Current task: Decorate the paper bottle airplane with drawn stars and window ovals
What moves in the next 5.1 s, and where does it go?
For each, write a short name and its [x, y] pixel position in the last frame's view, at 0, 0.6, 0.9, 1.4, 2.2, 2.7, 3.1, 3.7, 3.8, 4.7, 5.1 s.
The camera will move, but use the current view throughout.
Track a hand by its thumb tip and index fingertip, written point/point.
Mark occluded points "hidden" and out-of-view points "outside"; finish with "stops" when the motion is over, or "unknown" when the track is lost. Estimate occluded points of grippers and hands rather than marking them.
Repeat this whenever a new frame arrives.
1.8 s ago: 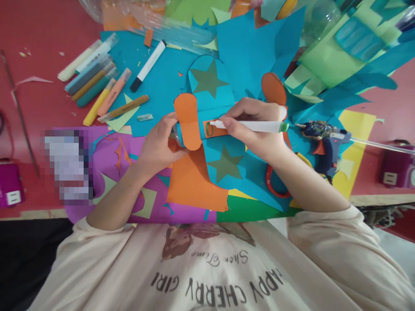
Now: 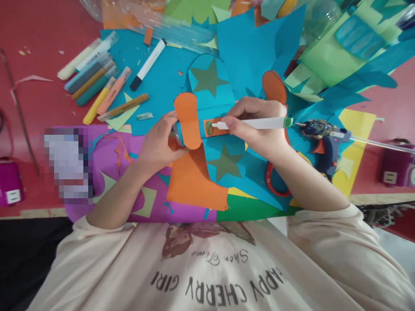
white marker with green end: [255, 124] [253, 128] [256, 124] [257, 124] [262, 128] [258, 129] [255, 130] [256, 133] [256, 133] [258, 126] [260, 125]
right hand: [216, 119]/[228, 130] [214, 127]/[227, 137] [217, 118]/[231, 130] [219, 119]/[231, 132] [223, 124]/[229, 128] [219, 123]/[223, 129] [218, 126]/[222, 134] [217, 131]/[225, 140] [217, 131]/[225, 140] [219, 123]/[223, 127] [219, 119]/[226, 128]

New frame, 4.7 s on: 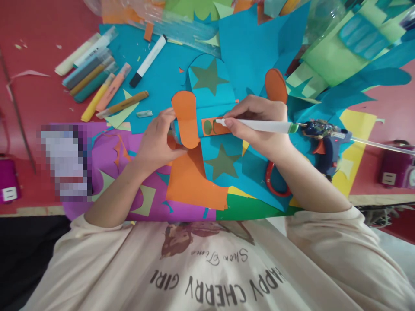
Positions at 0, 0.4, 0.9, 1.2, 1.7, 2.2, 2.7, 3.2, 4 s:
right hand: [220, 121]/[224, 126] [220, 117]/[226, 127] [224, 116]/[235, 128] [224, 118]/[237, 131] [225, 124]/[238, 138] [218, 128]/[230, 141] [222, 115]/[231, 127] [218, 123]/[230, 134] [224, 114]/[230, 125]

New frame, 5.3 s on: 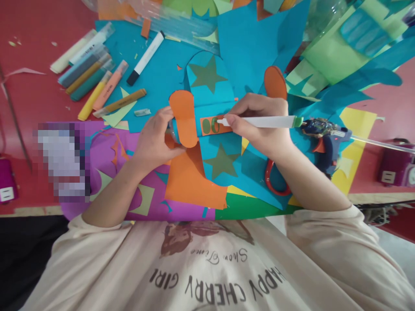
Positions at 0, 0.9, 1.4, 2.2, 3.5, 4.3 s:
white marker with green end: [262, 122] [261, 124] [262, 119] [266, 122] [266, 120] [271, 115]
right hand: [220, 116]/[228, 126] [219, 122]/[229, 132] [219, 112]/[227, 122] [222, 121]/[234, 131] [225, 113]/[232, 126] [233, 107]/[237, 119]

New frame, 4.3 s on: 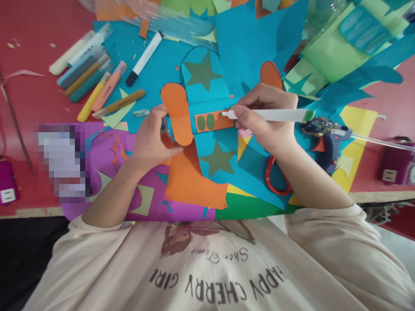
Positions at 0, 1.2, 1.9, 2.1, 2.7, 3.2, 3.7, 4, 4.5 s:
white marker with green end: [270, 115] [263, 123] [266, 115] [267, 116] [273, 115] [271, 119] [265, 122] [271, 112] [264, 118]
right hand: [231, 107]/[236, 118] [217, 122]/[231, 131] [226, 106]/[232, 117] [226, 105]/[234, 117] [232, 109]/[243, 122] [231, 116]/[244, 128] [221, 117]/[236, 131] [232, 101]/[241, 118] [223, 110]/[231, 123]

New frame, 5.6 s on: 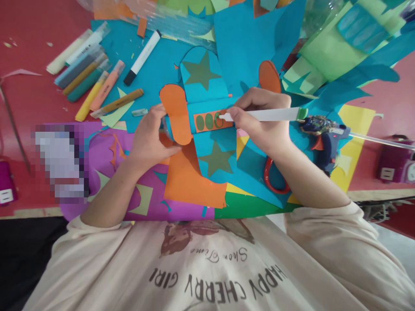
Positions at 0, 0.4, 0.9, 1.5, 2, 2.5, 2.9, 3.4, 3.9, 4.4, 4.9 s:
right hand: [222, 107]/[233, 121] [217, 117]/[235, 128] [220, 111]/[233, 124] [224, 105]/[236, 119] [220, 114]/[235, 128] [226, 105]/[235, 120] [224, 110]/[234, 125] [229, 106]/[238, 119] [222, 114]/[238, 128] [220, 114]/[233, 126] [222, 107]/[237, 122]

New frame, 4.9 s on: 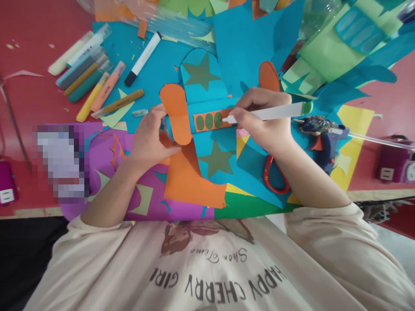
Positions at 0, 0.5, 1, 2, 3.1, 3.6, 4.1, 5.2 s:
white marker with green end: [268, 113] [268, 112] [269, 115] [278, 105] [266, 113] [272, 107] [276, 106] [276, 107]
left hand: [187, 144]/[176, 113] [184, 143]/[174, 113] [187, 145]/[174, 113] [176, 139]/[168, 111] [181, 140]/[167, 109] stops
right hand: [222, 107]/[236, 123] [228, 105]/[238, 120] [225, 110]/[240, 127] [238, 95]/[245, 112] [222, 111]/[236, 121] [231, 97]/[239, 112] [234, 97]/[245, 113] [237, 95]/[243, 115]

